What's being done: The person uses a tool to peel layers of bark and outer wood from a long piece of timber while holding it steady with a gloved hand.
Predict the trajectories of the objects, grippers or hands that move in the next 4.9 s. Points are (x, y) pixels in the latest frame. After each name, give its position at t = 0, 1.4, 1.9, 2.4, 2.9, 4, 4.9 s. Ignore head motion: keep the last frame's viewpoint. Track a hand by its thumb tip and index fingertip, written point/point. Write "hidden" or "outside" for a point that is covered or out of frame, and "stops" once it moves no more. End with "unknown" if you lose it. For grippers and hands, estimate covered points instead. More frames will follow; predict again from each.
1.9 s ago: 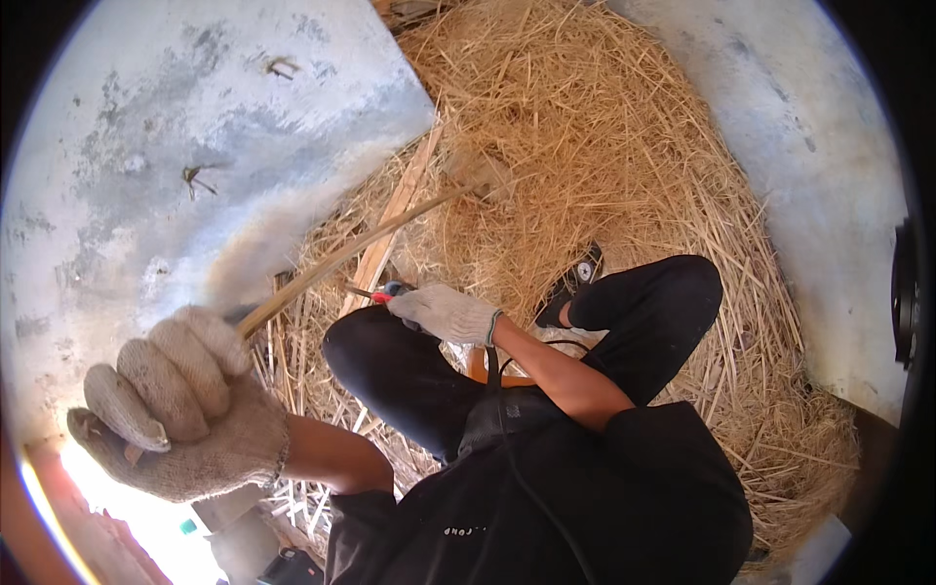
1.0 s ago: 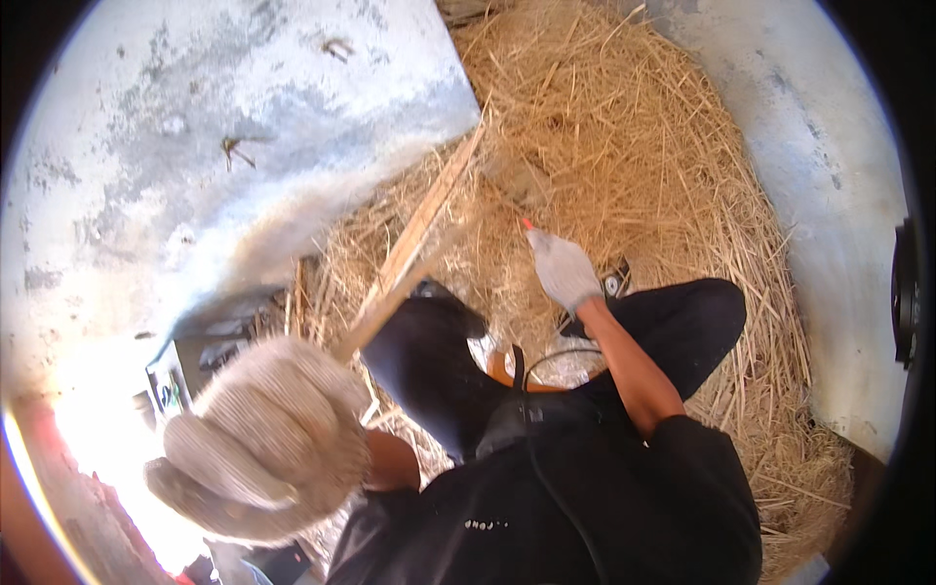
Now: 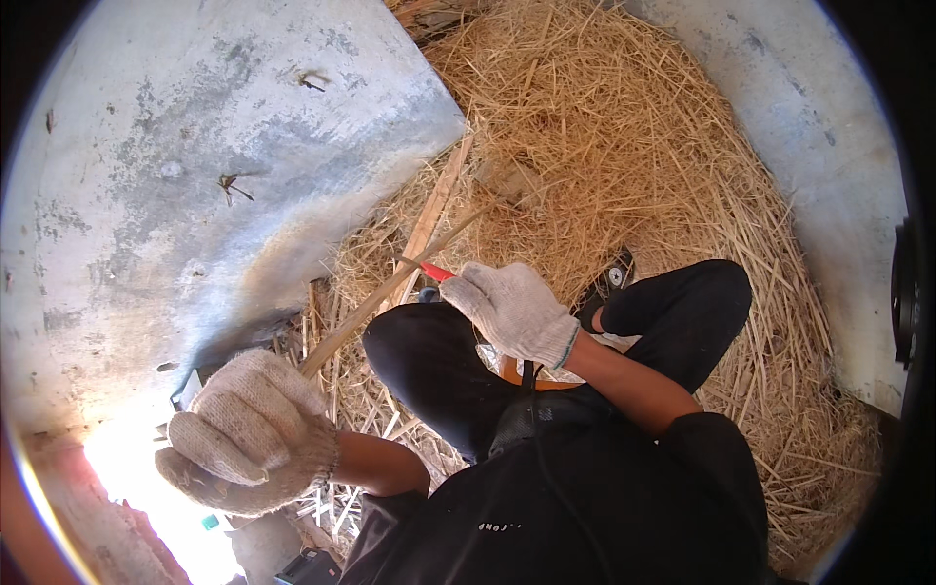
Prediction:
long thin wooden strip: (377, 297) (380, 258) (384, 258) (388, 262) (353, 254) (362, 269) (374, 258)
red-handled knife: (434, 272) (498, 209) (504, 199) (517, 211) (441, 252) (450, 238) (492, 210)
left hand: (158, 455)/(253, 476) (146, 420)/(196, 426) (144, 422)/(195, 429) (160, 432)/(197, 427) (144, 384)/(160, 367) (143, 403)/(207, 424) (140, 421)/(203, 436)
right hand: (451, 289)/(473, 296) (501, 215)/(515, 232) (505, 206)/(509, 217) (518, 213)/(530, 232) (449, 267)/(464, 273) (460, 246)/(480, 249) (497, 217)/(512, 226)

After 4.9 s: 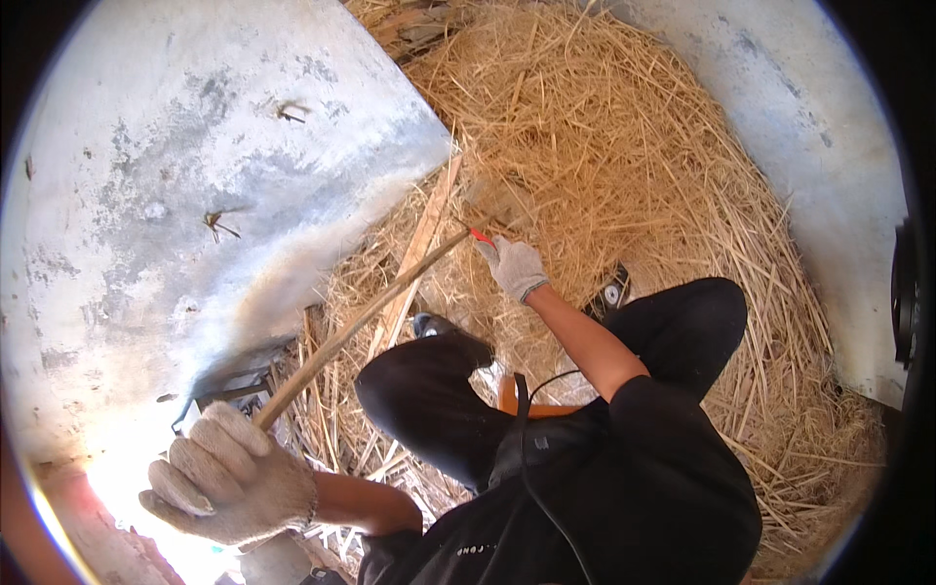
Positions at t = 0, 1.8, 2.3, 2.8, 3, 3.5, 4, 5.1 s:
long thin wooden strip: (358, 319) (350, 369) (359, 374) (356, 386) (371, 377) (346, 405) (377, 395) (346, 571)
red-handled knife: (480, 237) (442, 309) (411, 383) (427, 353) (485, 277) (431, 324) (398, 414) (548, 318)
left hand: (151, 491)/(213, 505) (159, 525)/(262, 541) (171, 548)/(290, 563) (190, 553)/(292, 561) (194, 552)/(292, 559) (198, 568)/(298, 573) (208, 576)/(301, 575) outside
right hand: (486, 244)/(502, 251) (449, 336)/(460, 320) (436, 399)/(452, 383) (451, 386)/(462, 372) (487, 319)/(489, 304) (456, 355)/(472, 345) (415, 447)/(426, 418) (542, 318)/(548, 313)

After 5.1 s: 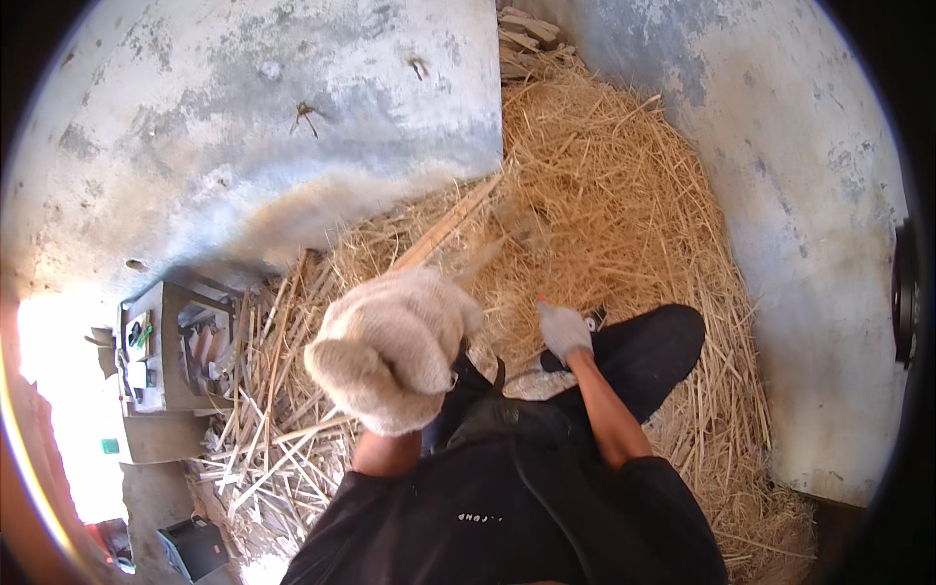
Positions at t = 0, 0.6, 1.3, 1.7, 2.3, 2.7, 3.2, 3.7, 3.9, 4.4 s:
long thin wooden strip: (471, 271) (438, 227) (468, 225) (477, 212) (445, 247) (494, 244) (493, 236) (469, 217) (468, 226) (511, 223)
red-handled knife: (543, 307) (448, 268) (497, 257) (458, 270) (437, 279) (440, 274) (526, 242) (461, 261) (464, 266) (503, 258)
left hand: (275, 361)/(420, 380) (223, 313)/(343, 345) (302, 314)/(381, 350) (307, 263)/(341, 307) (224, 280)/(306, 325) (265, 275)/(354, 328) (245, 294)/(360, 324) (217, 281)/(331, 313) (218, 280)/(326, 307) (254, 278)/(383, 295)
right hand: (539, 303)/(542, 305) (462, 290)/(476, 293) (494, 275)/(505, 290) (461, 289)/(468, 297) (435, 296)/(453, 306) (437, 299)/(457, 301) (522, 270)/(520, 271) (461, 278)/(477, 292) (465, 280)/(475, 300) (500, 268)/(505, 288)

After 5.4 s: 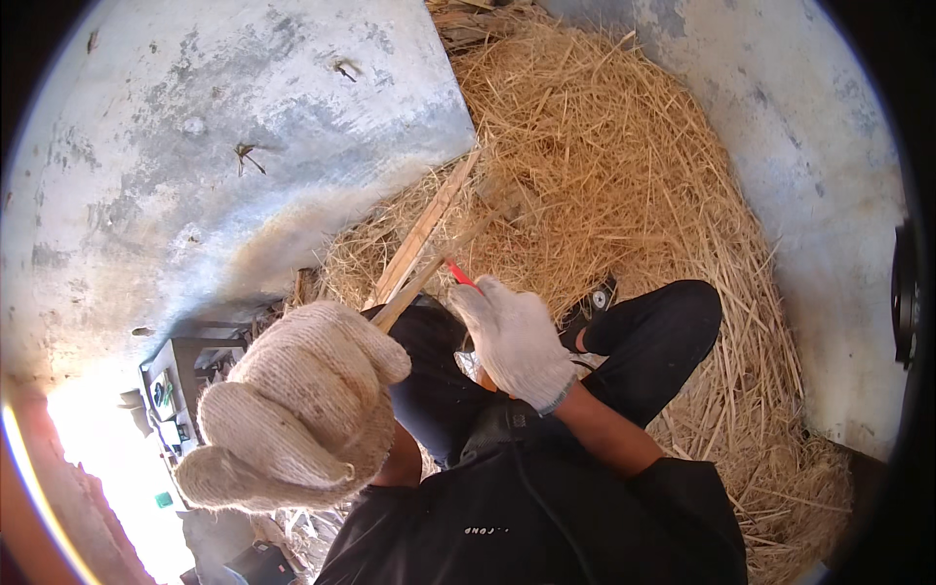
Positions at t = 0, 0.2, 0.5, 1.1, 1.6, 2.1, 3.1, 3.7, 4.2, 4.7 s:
long thin wooden strip: (415, 284) (399, 293) (397, 326) (415, 276) (406, 295) (407, 313) (393, 330) (410, 274) (370, 275) (330, 278)
red-handled knife: (458, 273) (461, 271) (540, 265) (518, 275) (449, 278) (477, 267) (515, 282) (531, 297) (446, 261) (470, 274)
left hand: (264, 486)/(318, 469) (195, 462)/(305, 471) (200, 492)/(325, 489) (162, 431)/(278, 447) (182, 426)/(264, 451) (204, 471)/(308, 455) (179, 455)/(287, 446) (175, 460)/(289, 452) (169, 466)/(306, 440) (173, 464)/(315, 417)
right hand: (461, 300)/(471, 309) (477, 294)/(489, 297) (529, 288)/(534, 279) (505, 288)/(519, 291) (448, 302)/(457, 315) (479, 292)/(496, 303) (504, 306)/(511, 308) (517, 295)/(525, 302) (441, 296)/(448, 289) (462, 297)/(464, 310)

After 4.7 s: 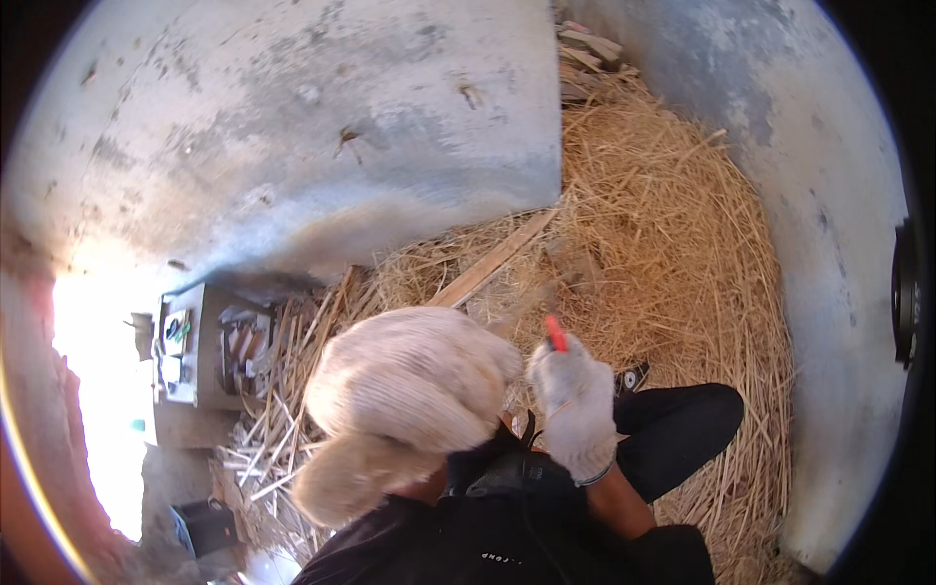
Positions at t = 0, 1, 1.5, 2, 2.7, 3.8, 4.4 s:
long thin wooden strip: (515, 314) (539, 317) (551, 320) (553, 328) (525, 313) (519, 302) (516, 310)
red-handled knife: (554, 332) (564, 337) (527, 363) (591, 338) (587, 336) (518, 347) (556, 335)
left hand: (260, 442)/(441, 431) (276, 438)/(406, 462) (361, 462)/(427, 467) (395, 477)/(426, 471) (322, 379)/(397, 417) (345, 398)/(410, 423) (288, 380)/(382, 420)
right hand: (543, 350)/(536, 361) (561, 350)/(566, 360) (523, 383)/(527, 386) (581, 350)/(582, 364) (581, 346)/(582, 365) (509, 369)/(517, 371) (545, 355)/(542, 362)

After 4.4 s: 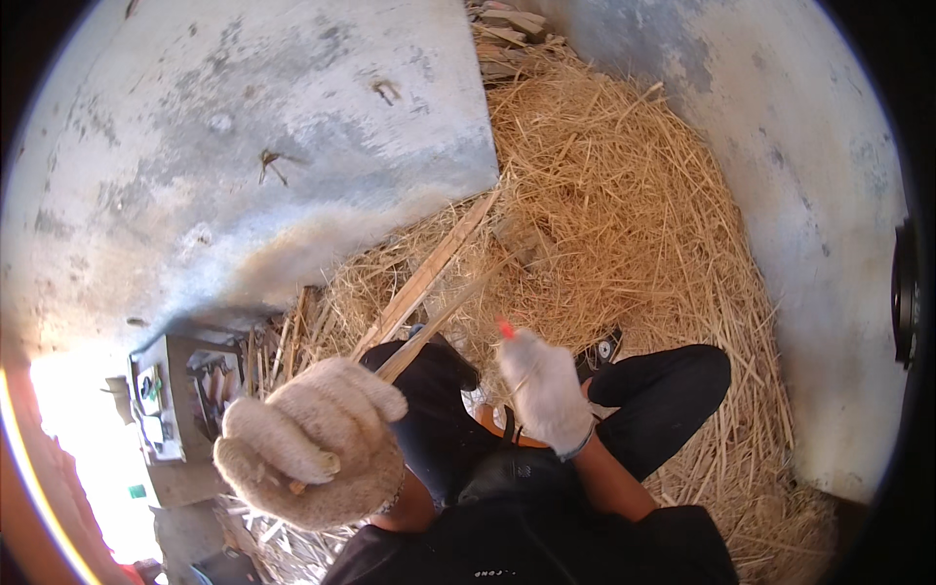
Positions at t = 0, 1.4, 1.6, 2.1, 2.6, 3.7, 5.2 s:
long thin wooden strip: (430, 329) (455, 310) (440, 313) (439, 323) (430, 341) (400, 353) (415, 312)
red-handled knife: (506, 329) (530, 310) (463, 351) (531, 309) (510, 306) (515, 325) (505, 290)
left hand: (214, 450)/(311, 475) (207, 457)/(311, 474) (216, 455)/(294, 454) (232, 437)/(301, 460) (211, 507)/(267, 485) (171, 440)/(276, 478) (175, 426)/(240, 439)
right hand: (498, 353)/(498, 359) (530, 329)/(529, 343) (468, 376)/(474, 379) (525, 327)/(530, 330) (506, 329)/(508, 344) (490, 358)/(500, 341) (497, 307)/(507, 310)

